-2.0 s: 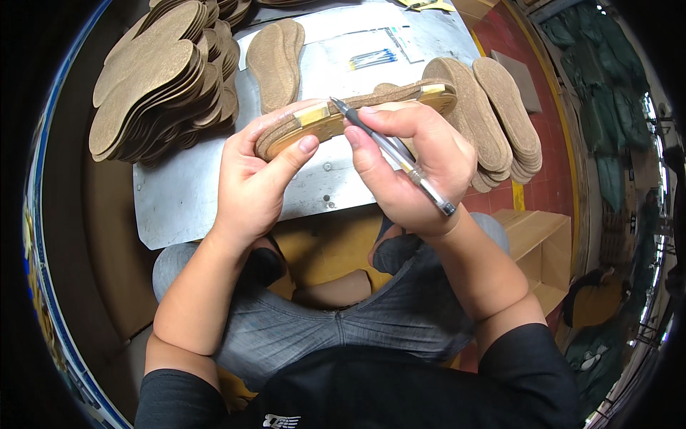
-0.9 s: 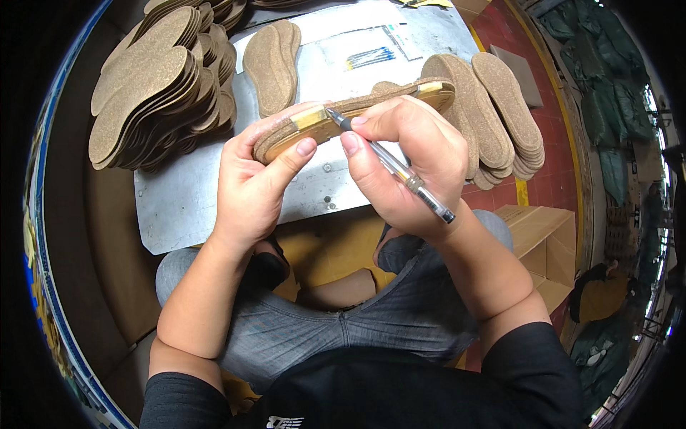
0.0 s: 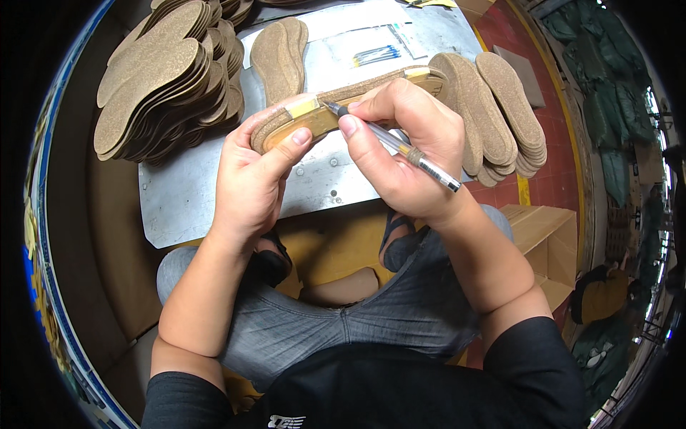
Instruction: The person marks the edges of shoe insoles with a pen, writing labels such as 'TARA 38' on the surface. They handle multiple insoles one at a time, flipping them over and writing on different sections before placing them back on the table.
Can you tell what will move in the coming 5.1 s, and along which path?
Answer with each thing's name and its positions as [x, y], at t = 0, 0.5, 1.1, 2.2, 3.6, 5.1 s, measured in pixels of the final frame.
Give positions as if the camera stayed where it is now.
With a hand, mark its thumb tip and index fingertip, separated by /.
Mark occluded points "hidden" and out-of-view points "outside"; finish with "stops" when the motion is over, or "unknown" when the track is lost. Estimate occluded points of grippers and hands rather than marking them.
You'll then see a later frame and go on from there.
clear pen with black grip: [391, 145] [383, 141] [354, 171] [355, 169] [349, 158] [345, 157]
insole stack with yellow template: [348, 105] [344, 106] [343, 120] [343, 126] [338, 133] [337, 136]
left hand: [306, 132]/[310, 101] [310, 130]/[311, 102] [314, 140]/[321, 107] [317, 144]/[320, 117] [312, 140]/[319, 124] [313, 143]/[322, 132]
right hand: [350, 124]/[361, 119] [341, 122]/[351, 110] [320, 146]/[330, 138] [321, 147]/[333, 143] [313, 147]/[325, 138] [309, 147]/[321, 138]

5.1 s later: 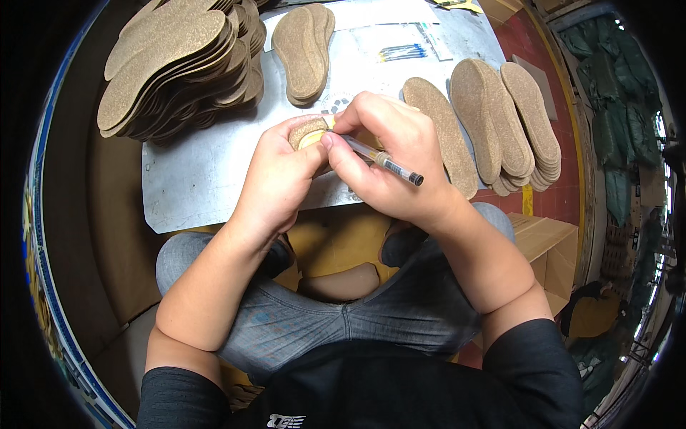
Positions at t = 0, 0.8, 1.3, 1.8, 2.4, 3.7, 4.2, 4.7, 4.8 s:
clear pen with black grip: [371, 154] [371, 155] [371, 152] [372, 151] hidden [371, 151] [397, 136] [418, 143] [412, 145]
insole stack with yellow template: [360, 131] [360, 132] [361, 130] [362, 129] [362, 129] [362, 132] [366, 126] [369, 109] [370, 109]
left hand: [336, 136]/[345, 125] [335, 135]/[346, 126] [333, 134]/[342, 124] [332, 135]/[343, 124] [333, 137]/[343, 125] [336, 138]/[345, 132] [339, 133]/[340, 116] [330, 120]/[332, 96] [331, 121]/[334, 96]

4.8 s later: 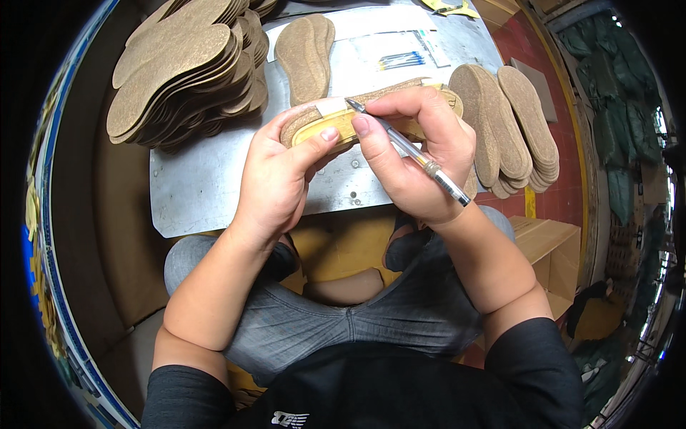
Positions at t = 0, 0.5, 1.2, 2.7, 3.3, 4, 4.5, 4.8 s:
clear pen with black grip: [408, 150] [407, 147] [398, 150] [395, 152] [398, 148] [395, 149] [384, 154] [382, 155]
insole stack with yellow template: [370, 117] [369, 116] [367, 114] [363, 131] [365, 126] [363, 127] [361, 133] [361, 135]
left hand: [333, 129]/[335, 105] [331, 130]/[334, 104] [331, 128]/[333, 103] [333, 133]/[337, 116] [330, 130]/[333, 112] [332, 131]/[335, 116] [333, 136]/[335, 125] [334, 137]/[335, 127]
right hand: [361, 119]/[374, 105] [358, 124]/[370, 105] [355, 125]/[364, 107] [348, 132]/[352, 116] [351, 129]/[356, 114] [348, 132]/[353, 117] [338, 143]/[344, 128] [336, 143]/[343, 130]

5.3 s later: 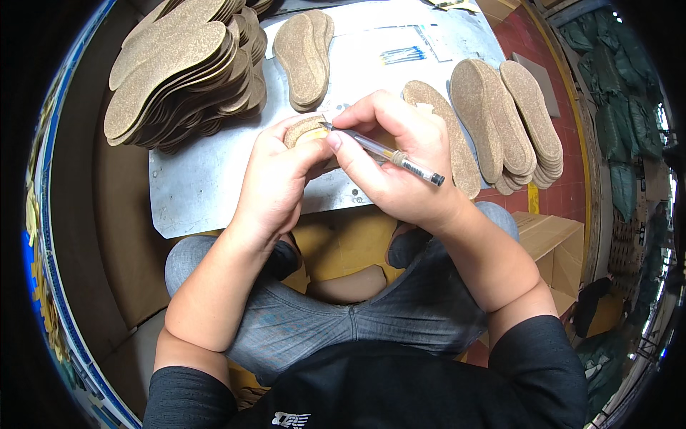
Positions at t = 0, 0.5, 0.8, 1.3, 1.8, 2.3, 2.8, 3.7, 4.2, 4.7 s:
clear pen with black grip: [383, 151] [381, 151] [381, 152] [378, 151] [375, 152] [395, 140] [401, 140] [410, 143] [416, 144] [400, 145]
insole stack with yellow template: [362, 131] [362, 131] [362, 131] [360, 136] [359, 138] [364, 122] [363, 115] [367, 107] stops
left hand: [334, 134]/[338, 125] [327, 135]/[337, 121] [329, 134]/[338, 123] [337, 139]/[345, 130] [334, 135]/[346, 128] [332, 127]/[333, 110] [326, 122]/[329, 99] stops
right hand: [336, 139]/[342, 125] [336, 139]/[342, 125] [335, 140]/[342, 125] [332, 141]/[340, 129] [331, 142]/[339, 129] [346, 124]/[354, 111] [351, 117]/[362, 102] [359, 113]/[371, 100] [365, 112]/[377, 102] [356, 121]/[368, 111]

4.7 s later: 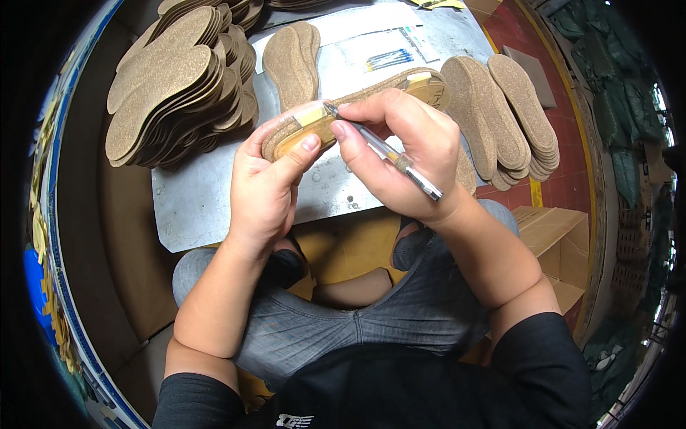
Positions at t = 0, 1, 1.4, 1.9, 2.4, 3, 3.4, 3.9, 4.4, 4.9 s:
clear pen with black grip: [384, 150] [394, 155] [391, 151] [393, 158] [390, 163] [390, 160] [381, 162] [359, 172] [360, 167] [360, 162]
insole stack with yellow template: [354, 113] [355, 115] [355, 113] [354, 115] [352, 120] [353, 122] [356, 133] [361, 154] stops
left hand: [313, 137]/[316, 106] [317, 141]/[319, 108] [317, 139]/[320, 107] [317, 139]/[318, 108] [318, 140]/[319, 109] [319, 142]/[320, 111] [326, 146]/[329, 123] [337, 163]/[346, 147] stops
right hand: [340, 130]/[351, 120] [342, 128]/[356, 121] [341, 125]/[355, 120] [345, 133]/[359, 133] [340, 139]/[355, 138] [340, 139]/[354, 136] [334, 147]/[346, 143] [321, 160]/[336, 156] stops

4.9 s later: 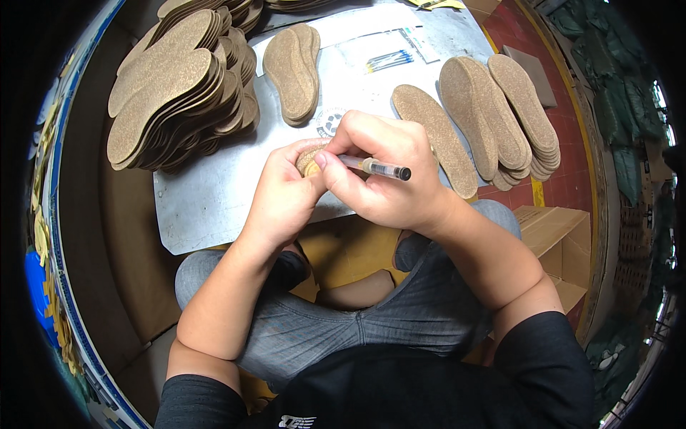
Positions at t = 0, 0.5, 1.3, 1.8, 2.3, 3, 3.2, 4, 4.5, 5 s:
clear pen with black grip: [361, 164] [361, 163] [397, 144] [382, 149] [381, 154] [440, 134] [476, 104] [470, 80] [503, 95] [543, 135]
insole stack with yellow template: [362, 154] [362, 154] [357, 121] [357, 115] [356, 119] [362, 122] [366, 123] [367, 122] [377, 128] [397, 144]
left hand: [340, 163]/[350, 151] [341, 164]/[350, 153] [314, 135]/[318, 112] [309, 132]/[314, 109] [319, 139]/[320, 112] [317, 137]/[322, 108] [320, 136]/[323, 110] [326, 141]/[328, 114] [331, 146]/[335, 113] [335, 154]/[346, 117]
right hand: [325, 160]/[339, 153] [323, 158]/[339, 152] [348, 124]/[356, 108] [343, 136]/[348, 115] [341, 138]/[344, 114] [398, 100]/[406, 74] [445, 62]/[437, 44] [430, 51]/[427, 69] [459, 55]/[451, 76] [511, 78]/[492, 101]

